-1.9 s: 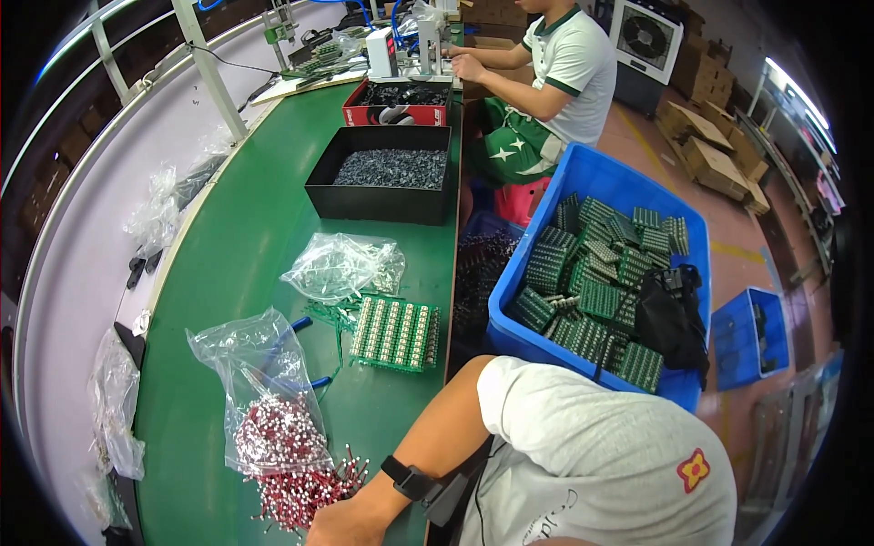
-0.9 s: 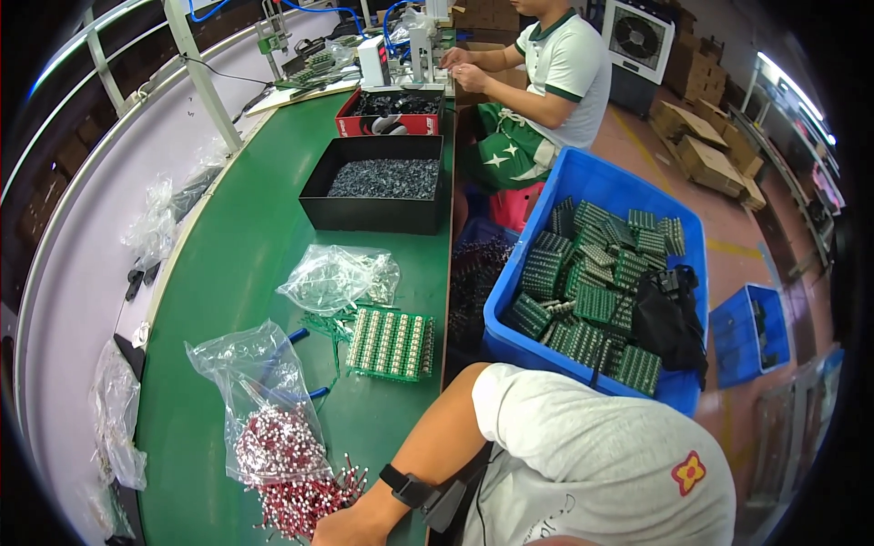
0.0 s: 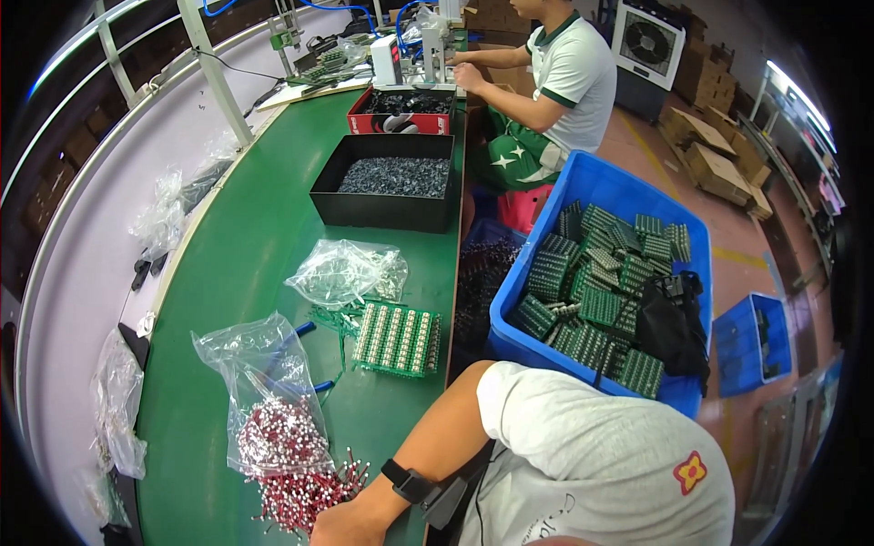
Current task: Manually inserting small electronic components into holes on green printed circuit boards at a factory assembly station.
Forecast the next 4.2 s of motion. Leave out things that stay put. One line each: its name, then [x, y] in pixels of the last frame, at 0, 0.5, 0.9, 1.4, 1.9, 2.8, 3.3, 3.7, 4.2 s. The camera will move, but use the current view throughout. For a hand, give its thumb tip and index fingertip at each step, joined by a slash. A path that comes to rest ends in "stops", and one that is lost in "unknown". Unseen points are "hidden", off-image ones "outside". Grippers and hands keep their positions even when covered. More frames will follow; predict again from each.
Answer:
red wire with white plugs: hidden hidden hidden hidden hidden [308, 515] [305, 540] [301, 543] outside
right hand: outside outside outside/[328, 544] [333, 545]/[330, 541] outside/[327, 542] [319, 505]/[304, 512] [311, 536]/[303, 536] [308, 538]/[301, 537] outside

